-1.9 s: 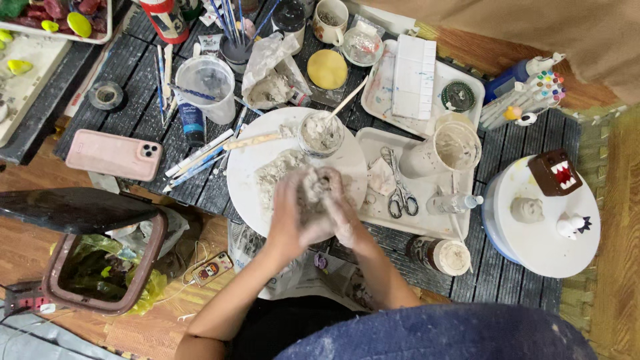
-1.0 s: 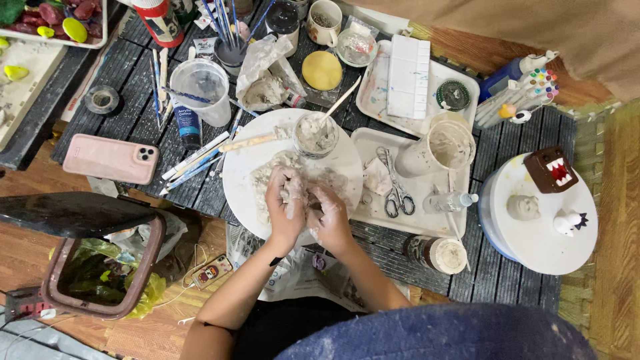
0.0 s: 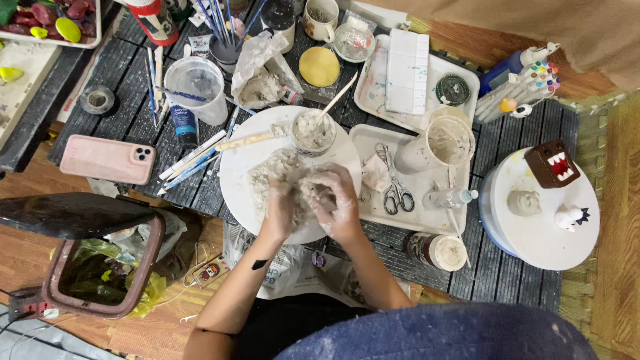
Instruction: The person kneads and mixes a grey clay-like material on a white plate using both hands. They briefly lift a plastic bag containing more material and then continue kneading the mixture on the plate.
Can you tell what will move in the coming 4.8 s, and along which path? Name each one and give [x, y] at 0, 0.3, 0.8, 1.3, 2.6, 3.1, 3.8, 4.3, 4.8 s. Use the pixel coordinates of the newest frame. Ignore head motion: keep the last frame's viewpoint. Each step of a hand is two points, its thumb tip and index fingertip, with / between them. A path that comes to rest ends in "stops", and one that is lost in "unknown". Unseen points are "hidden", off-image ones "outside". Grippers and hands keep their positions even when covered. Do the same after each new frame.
grey clay mixture: [300, 186] [301, 189] [301, 189] [294, 184] [298, 184] [300, 185] [286, 187] [281, 191] [278, 193]
left hand: [283, 177]/[300, 168] [305, 206]/[297, 175] [311, 205]/[303, 181] [295, 203]/[288, 178] [300, 206]/[286, 181] [301, 206]/[291, 177] [284, 224]/[271, 185] [249, 197]/[241, 176] [238, 181]/[240, 180]
right hand: [309, 195]/[314, 177] [327, 194]/[325, 179] [323, 180]/[318, 177] [305, 199]/[304, 178] [314, 196]/[309, 183] [311, 197]/[302, 189] [293, 191]/[305, 158] [301, 204]/[285, 195] [279, 227]/[281, 200]

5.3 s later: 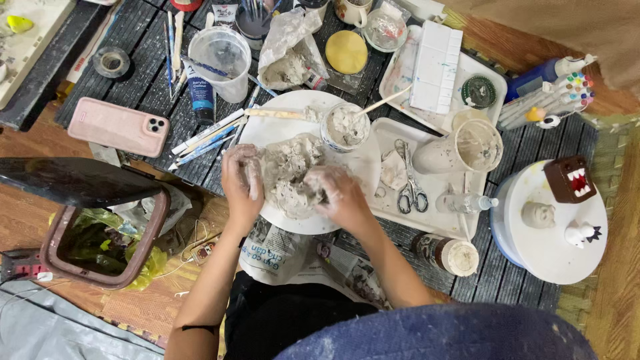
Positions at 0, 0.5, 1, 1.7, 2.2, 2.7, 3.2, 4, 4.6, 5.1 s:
grey clay mixture: [293, 178] [295, 177] [296, 177] [319, 171] [327, 171] [328, 176] [323, 177] [323, 174] [331, 177] [315, 176]
left hand: [253, 162]/[251, 153] [271, 183]/[273, 162] [264, 184]/[264, 166] [323, 196]/[323, 180] [333, 199]/[317, 157] [336, 198]/[325, 162] [323, 197]/[313, 165] [335, 199]/[335, 187] [326, 205]/[316, 179] [311, 169]/[316, 151]
right hand: [305, 195]/[307, 177] [297, 182]/[297, 147] [292, 205]/[292, 177] [359, 155]/[350, 155] [374, 167]/[339, 147] [361, 168]/[353, 152] [379, 155]/[363, 152] [359, 164]/[344, 162] [383, 167]/[369, 165] [300, 210]/[308, 190]

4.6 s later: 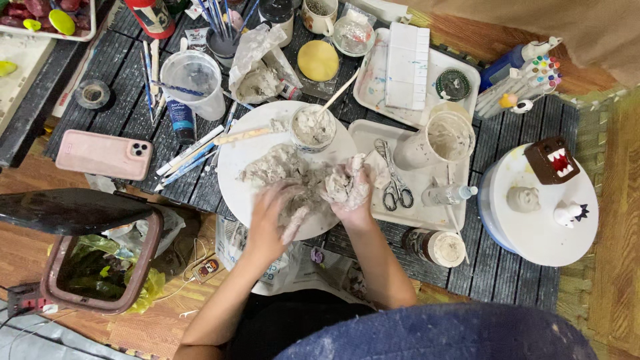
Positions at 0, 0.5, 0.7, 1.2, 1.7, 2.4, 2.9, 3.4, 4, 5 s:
grey clay mixture: [312, 184] [295, 184] [293, 186] [284, 180] [288, 180] [297, 184] [302, 183] [288, 185] [287, 187] [305, 190]
left hand: [307, 212]/[295, 187] [289, 178]/[295, 160] [284, 181]/[285, 163] [283, 182]/[277, 158] [283, 170]/[292, 180] [281, 207]/[282, 188] [301, 219]/[298, 199] [264, 182]/[282, 162] [288, 193]/[284, 179] [333, 232]/[315, 185]
right hand: [363, 170]/[350, 169] [283, 219]/[289, 199] [291, 209]/[303, 193] [364, 168]/[332, 158] [346, 166]/[324, 156] [343, 166]/[335, 169] [347, 171]/[345, 174] [296, 249]/[288, 190] [356, 184]/[312, 144] [355, 172]/[318, 154]

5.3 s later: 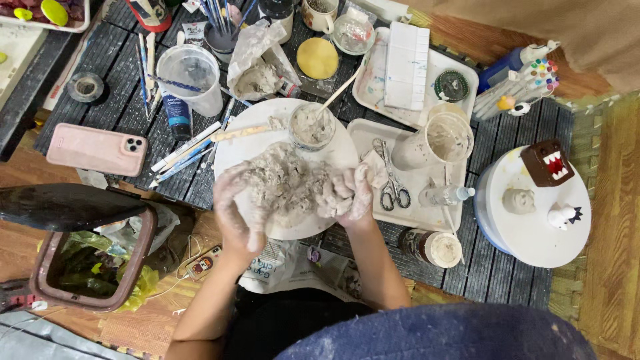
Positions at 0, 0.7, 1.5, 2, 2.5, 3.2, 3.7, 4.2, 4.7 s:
left hand: [261, 202]/[246, 182] [252, 201]/[238, 181] [254, 214]/[248, 180] [274, 208]/[260, 183] [302, 214]/[294, 195] [293, 211]/[292, 200] [293, 199]/[293, 186] [302, 207]/[294, 189] [277, 200]/[276, 192]
right hand: [368, 170]/[355, 193] [342, 186]/[347, 162] [340, 187]/[328, 170] [315, 200]/[311, 183] [316, 200]/[305, 187] [315, 201]/[315, 188] [313, 198]/[308, 183] [315, 189]/[316, 172] [319, 183]/[321, 175]

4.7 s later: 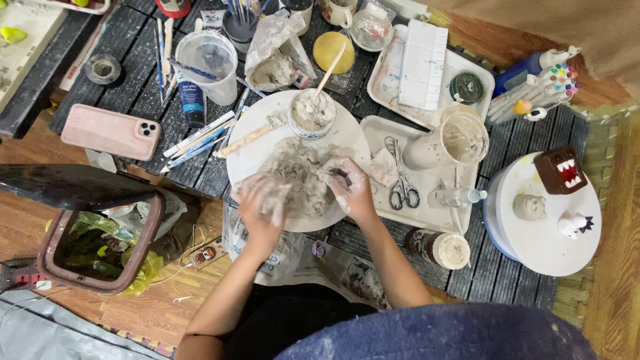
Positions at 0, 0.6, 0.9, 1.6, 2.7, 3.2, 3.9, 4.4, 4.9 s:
grey clay mixture: [301, 180] [297, 181] [298, 177] [312, 175] [320, 175] [325, 177] [318, 177] [315, 177] [307, 177]
left hand: [283, 191]/[283, 182] [270, 185]/[272, 171] [274, 197]/[281, 185] [288, 201]/[288, 186] [313, 158]/[317, 155] [313, 168]/[315, 161] [294, 174]/[304, 161] [296, 166]/[301, 158] [279, 173]/[280, 146]
right hand: [326, 177]/[328, 169] [301, 163]/[306, 153] [304, 171]/[296, 156] [331, 178]/[332, 152] [336, 167]/[336, 150] [335, 164]/[336, 152] [331, 173]/[339, 161] [339, 172]/[339, 162] [338, 157]/[337, 145]

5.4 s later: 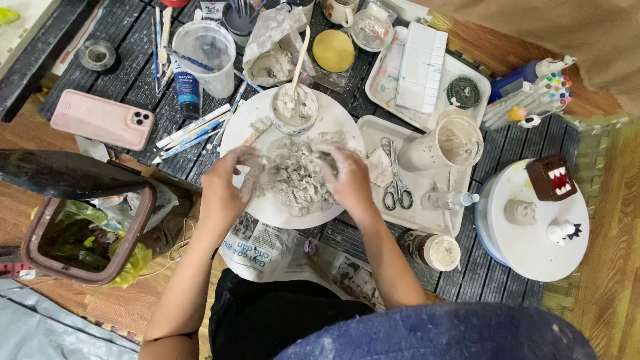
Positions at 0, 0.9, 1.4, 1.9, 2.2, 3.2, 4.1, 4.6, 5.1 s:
grey clay mixture: [297, 175] [294, 174] [308, 172] [308, 171] [307, 170] [322, 176] [319, 177] [314, 171] [309, 170]
left hand: [257, 171]/[254, 155] [261, 173]/[262, 153] [268, 185]/[273, 169] [258, 160]/[267, 152] [259, 160]/[270, 160] [312, 166]/[318, 160] [310, 166]/[315, 162] [281, 188]/[275, 164] [291, 198]/[300, 189]
right hand: [316, 161]/[314, 147] [298, 162]/[293, 150] [341, 176]/[339, 151] [345, 181]/[353, 155] [342, 179]/[352, 160] [332, 177]/[339, 153] [339, 168]/[337, 157] [345, 166]/[342, 160] [331, 197]/[335, 181]

